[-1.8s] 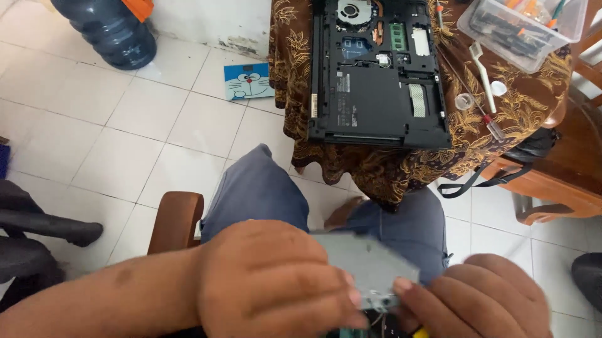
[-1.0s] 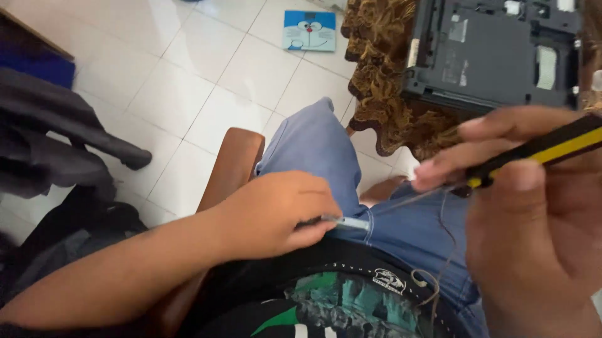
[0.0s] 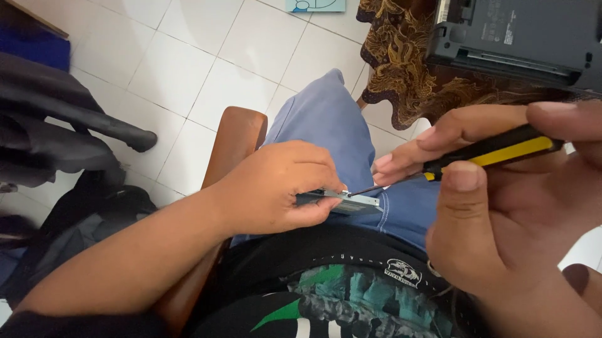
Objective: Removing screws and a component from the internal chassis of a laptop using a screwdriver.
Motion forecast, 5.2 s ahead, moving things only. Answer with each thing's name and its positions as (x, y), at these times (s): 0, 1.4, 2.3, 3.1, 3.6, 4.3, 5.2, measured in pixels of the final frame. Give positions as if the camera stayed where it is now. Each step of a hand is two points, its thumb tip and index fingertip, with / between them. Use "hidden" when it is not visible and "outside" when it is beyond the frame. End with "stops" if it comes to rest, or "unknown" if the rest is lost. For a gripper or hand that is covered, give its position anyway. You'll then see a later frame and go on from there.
black and yellow screwdriver: (451, 164) (425, 156) (412, 161) (435, 152) (434, 157) (415, 174) (426, 172)
small metal bracket: (344, 194) (343, 193) (341, 181) (347, 194) stops
left hand: (335, 196)/(340, 193) (339, 201)/(337, 199) (340, 189)/(328, 184) (351, 203)/(338, 194) (348, 202)/(333, 194) (344, 200)/(328, 193) (345, 205)/(332, 197)
right hand: (463, 160)/(525, 112) (454, 164)/(501, 118) (433, 168)/(519, 134) (511, 155)/(515, 99) (484, 143)/(543, 75) (448, 175)/(503, 133) (444, 183)/(479, 141)

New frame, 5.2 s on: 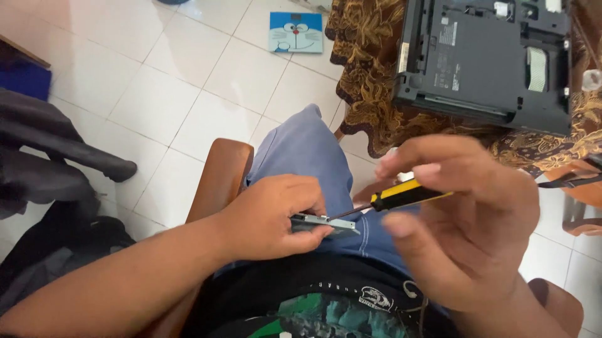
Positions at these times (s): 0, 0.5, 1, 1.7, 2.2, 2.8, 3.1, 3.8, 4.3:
silver laptop optical drive: (325, 225) (344, 221) outside outside (492, 0) (485, 0) (481, 4) stops
black and yellow screwdriver: (388, 199) (465, 205) outside (552, 145) (551, 142) (546, 143) (532, 152) (540, 148) (537, 149)
small metal bracket: (325, 219) hidden hidden hidden hidden (511, 58) (507, 62) stops
left hand: (326, 231)/(313, 223) (355, 225)/(325, 216) outside/(531, 46) (525, 41)/(508, 61) (516, 79)/(506, 64) (499, 68)/(508, 61) (497, 70)/(502, 65) (500, 65)/(508, 53) (500, 66)/(507, 53)
right hand: (402, 208)/(424, 175) (513, 216)/(550, 165) outside (569, 165)/(584, 164) (578, 159)/(588, 159) (561, 157)/(565, 145) (535, 167)/(543, 151) (551, 162)/(551, 150) (553, 163)/(549, 151)

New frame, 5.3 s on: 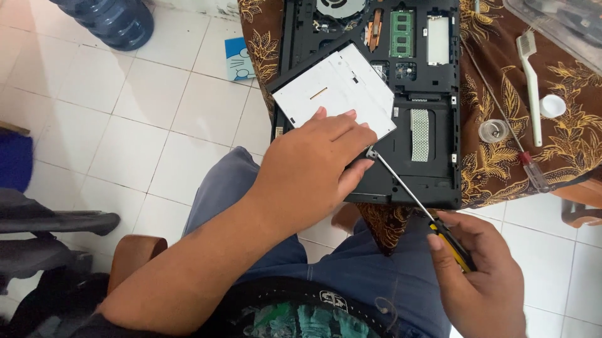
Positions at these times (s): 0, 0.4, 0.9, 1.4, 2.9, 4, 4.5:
left hand: (365, 160)/(369, 147) (346, 156)/(367, 154) (358, 157)/(369, 149) stops
right hand: (434, 240)/(441, 218) (442, 239)/(450, 218) (439, 239)/(448, 216) (437, 234)/(446, 213) (436, 237)/(447, 218) (452, 230)/(448, 213) (448, 232)/(448, 219)

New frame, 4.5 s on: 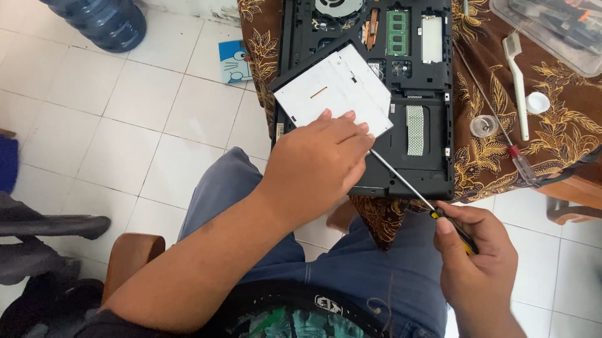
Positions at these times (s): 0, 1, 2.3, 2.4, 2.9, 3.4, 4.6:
left hand: (358, 153)/(371, 143) (356, 154)/(370, 142) (360, 147)/(352, 159) (359, 152)/(363, 149) (363, 144)/(362, 143) (362, 145)/(365, 141) (358, 155)/(362, 150)
right hand: (443, 222)/(442, 210) (441, 223)/(445, 209) (437, 225)/(447, 211) stops

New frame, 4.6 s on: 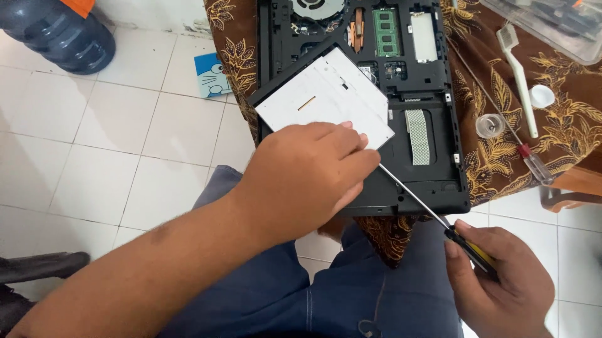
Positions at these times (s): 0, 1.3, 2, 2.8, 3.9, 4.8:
silver laptop optical drive: (323, 105) (325, 101) (324, 101) (324, 102) (323, 93) (324, 93)
black and yellow screwdriver: (451, 232) (461, 238) (466, 246) (460, 256) (453, 237) (449, 237)
left hand: (358, 169)/(363, 165) (359, 165)/(361, 162) (362, 152)/(356, 163) (359, 154)/(355, 165) (356, 159)/(358, 154) (359, 159)/(356, 158)
right hand: (451, 244)/(461, 228) (457, 252)/(472, 230) (464, 256)/(479, 239) (468, 256)/(485, 288) (448, 244)/(455, 258) (447, 257)/(469, 240)

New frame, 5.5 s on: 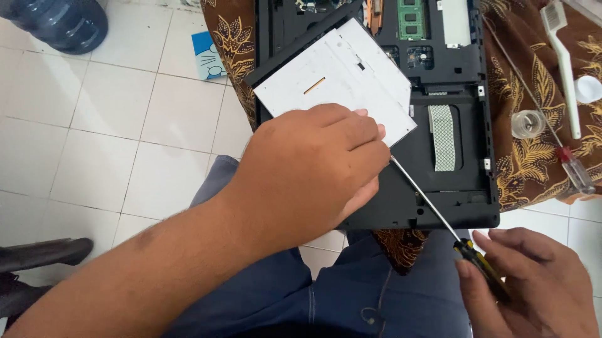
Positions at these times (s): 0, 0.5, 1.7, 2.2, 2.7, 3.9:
black and yellow screwdriver: (461, 246) (464, 242) (472, 243) (467, 244) (471, 237) (497, 229)
left hand: (373, 160)/(373, 158) (374, 157)/(371, 158) (372, 153)/(369, 157) (373, 151)/(364, 161) (371, 154)/(371, 155) (370, 144)/(357, 173)
right hand: (463, 262)/(477, 228) (460, 258)/(478, 243) (483, 260)/(490, 243) (494, 276)/(502, 236) (484, 258)/(483, 243) (521, 251)/(512, 222)

